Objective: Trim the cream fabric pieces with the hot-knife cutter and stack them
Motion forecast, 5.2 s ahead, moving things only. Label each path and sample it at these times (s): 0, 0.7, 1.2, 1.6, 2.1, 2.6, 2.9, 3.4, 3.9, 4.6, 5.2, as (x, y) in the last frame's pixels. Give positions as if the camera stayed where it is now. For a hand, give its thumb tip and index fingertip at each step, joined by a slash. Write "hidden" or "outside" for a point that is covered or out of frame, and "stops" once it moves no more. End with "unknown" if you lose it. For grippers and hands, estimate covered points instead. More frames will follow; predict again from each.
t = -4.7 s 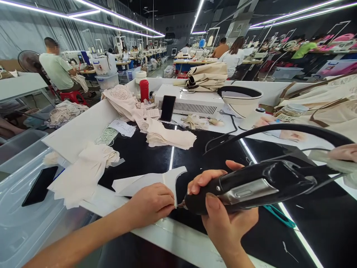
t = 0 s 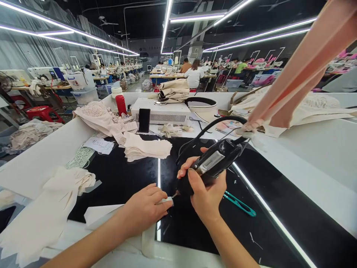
black hot-knife cutter: (211, 164) (204, 165) (205, 165) (205, 164) (205, 164) (205, 164) (204, 164) (204, 164) (204, 165) (204, 164) (203, 160)
left hand: (166, 211)/(172, 205) (163, 208)/(168, 199) (161, 205)/(168, 197) (160, 204)/(168, 196) (160, 204)/(168, 195) (160, 208)/(167, 206) (158, 205)/(164, 202) (157, 203)/(165, 201) (156, 204)/(167, 197) stops
right hand: (186, 165)/(200, 153) (180, 167)/(194, 156) (181, 167)/(194, 163) (182, 166)/(195, 162) (180, 166)/(192, 163) (180, 166)/(193, 165) (180, 166)/(192, 163) (179, 166)/(193, 164) (180, 168)/(192, 164) (182, 167)/(193, 163) (181, 163)/(194, 156)

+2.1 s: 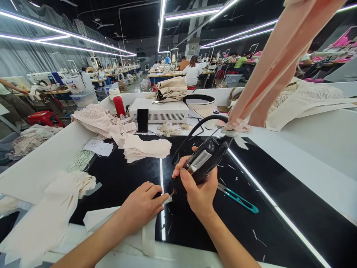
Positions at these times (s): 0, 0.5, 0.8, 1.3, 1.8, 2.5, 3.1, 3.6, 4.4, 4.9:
black hot-knife cutter: (202, 162) (202, 163) (201, 162) (201, 162) (201, 163) (202, 162) (200, 159) (200, 159) (204, 170) (209, 175)
left hand: (161, 205)/(168, 195) (161, 208)/(168, 206) (159, 205)/(165, 202) (158, 203)/(166, 200) (157, 205)/(168, 197) (158, 203)/(169, 196) (158, 202)/(168, 196) (157, 202)/(168, 197) (150, 212)/(157, 211) (141, 212)/(154, 209)
right hand: (178, 165)/(190, 162) (178, 166)/(190, 164) (178, 166)/(190, 162) (177, 166)/(190, 162) (177, 167)/(190, 163) (179, 166)/(191, 162) (178, 162)/(191, 154) (179, 162)/(190, 159) (179, 173)/(192, 164) (183, 177)/(196, 163)

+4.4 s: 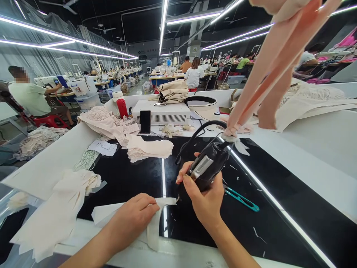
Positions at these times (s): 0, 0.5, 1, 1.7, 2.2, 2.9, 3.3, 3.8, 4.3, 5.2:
black hot-knife cutter: (205, 167) (210, 173) (209, 174) (206, 165) (195, 163) (202, 166) (204, 168) (205, 170) (205, 171) (212, 184)
cream fabric piece: (136, 214) (136, 211) (133, 207) (133, 206) (133, 206) (133, 206) (133, 206) (133, 206) (133, 206) (138, 199)
left hand: (153, 209)/(160, 209) (144, 210)/(157, 207) (161, 220)/(164, 201) (160, 219)/(164, 201) (160, 219)/(166, 200) (159, 218)/(165, 201) (159, 218)/(165, 200) (160, 218)/(165, 200) (155, 213)/(161, 201) (158, 216)/(161, 203)
right hand: (181, 171)/(193, 162) (184, 174)/(197, 161) (184, 177)/(198, 163) (182, 167)/(194, 159) (174, 166)/(185, 163) (180, 167)/(192, 163) (179, 169)/(192, 156) (179, 171)/(192, 157) (180, 173)/(194, 160) (183, 187)/(198, 170)

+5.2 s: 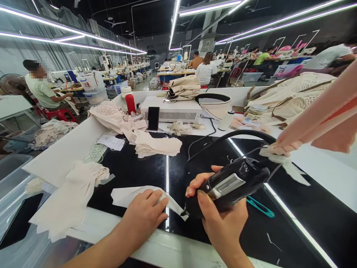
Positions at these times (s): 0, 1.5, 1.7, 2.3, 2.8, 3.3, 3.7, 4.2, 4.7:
black hot-knife cutter: (228, 186) (209, 169) (209, 165) (200, 160) (198, 164) (196, 160) (194, 158) (225, 180) (229, 190)
cream fabric piece: (145, 194) (147, 193) (147, 193) (147, 193) (148, 191) (148, 192) (148, 192) (153, 194) (155, 202)
left hand: (164, 213)/(168, 200) (173, 234)/(174, 203) (172, 234)/(173, 204) (172, 233)/(173, 205) (169, 230)/(172, 206) (169, 232)/(173, 205) (165, 224)/(172, 203) (150, 207)/(158, 202) (155, 214)/(160, 207)
right hand: (195, 186)/(213, 170) (184, 169)/(199, 157) (183, 167)/(198, 155) (177, 163)/(189, 159) (175, 166)/(188, 161) (174, 162)/(186, 159) (174, 160)/(185, 159) (196, 181)/(210, 165) (199, 190)/(213, 174)

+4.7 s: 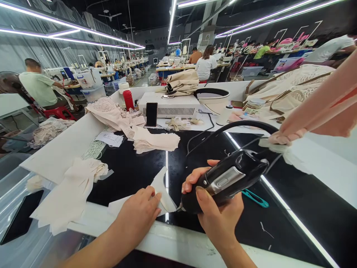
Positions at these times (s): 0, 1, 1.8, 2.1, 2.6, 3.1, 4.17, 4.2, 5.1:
black hot-knife cutter: (225, 181) (222, 180) (223, 181) (223, 181) (223, 179) (216, 169) (203, 163) (202, 163) (206, 171)
cream fabric piece: (154, 196) (153, 195) (153, 194) (153, 195) (153, 195) (154, 194) (154, 194) (154, 194) (159, 203)
left hand: (154, 207)/(159, 201) (167, 212)/(173, 209) (163, 210)/(170, 207) (162, 209)/(171, 206) (163, 210)/(172, 206) (161, 209)/(172, 206) (160, 212)/(173, 207) (161, 213)/(173, 207) (156, 213)/(165, 204)
right hand: (196, 181)/(209, 165) (191, 181)/(206, 165) (193, 180)/(207, 164) (194, 181)/(206, 164) (194, 180)/(206, 163) (188, 170)/(202, 155) (179, 165)/(191, 155) (179, 165)/(191, 156) (180, 173)/(194, 158)

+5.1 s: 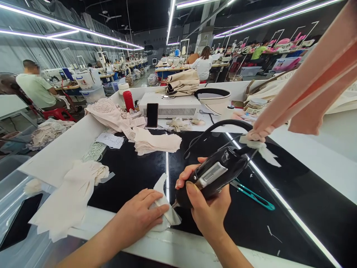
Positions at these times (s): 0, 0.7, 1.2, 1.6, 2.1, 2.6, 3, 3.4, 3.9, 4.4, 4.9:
black hot-knife cutter: (211, 175) (206, 165) (203, 167) (204, 168) (206, 171) (203, 166) (199, 160) (195, 159) (202, 150) (223, 145) (236, 145)
teal thread snips: (253, 196) (253, 196) (253, 196) (253, 196) (253, 196) (253, 196) (253, 196) (253, 196) (253, 196) (253, 196) (246, 191)
left hand: (159, 217)/(168, 207) (160, 216)/(169, 206) (162, 215)/(168, 204) (153, 194)/(166, 197) (149, 197)/(163, 201) (149, 198)/(163, 202) (149, 198)/(164, 200) (148, 198)/(163, 200) (148, 187)/(158, 188) (160, 196)/(162, 195) (167, 203)/(165, 206)
right hand: (184, 176)/(199, 162) (179, 167)/(192, 158) (177, 170)/(189, 161) (177, 170)/(189, 164) (176, 172)/(192, 159) (175, 166)/(189, 154) (171, 163)/(184, 156) (169, 160)/(181, 155) (174, 157)/(188, 150) (206, 169)/(219, 147) (240, 192)/(236, 181)

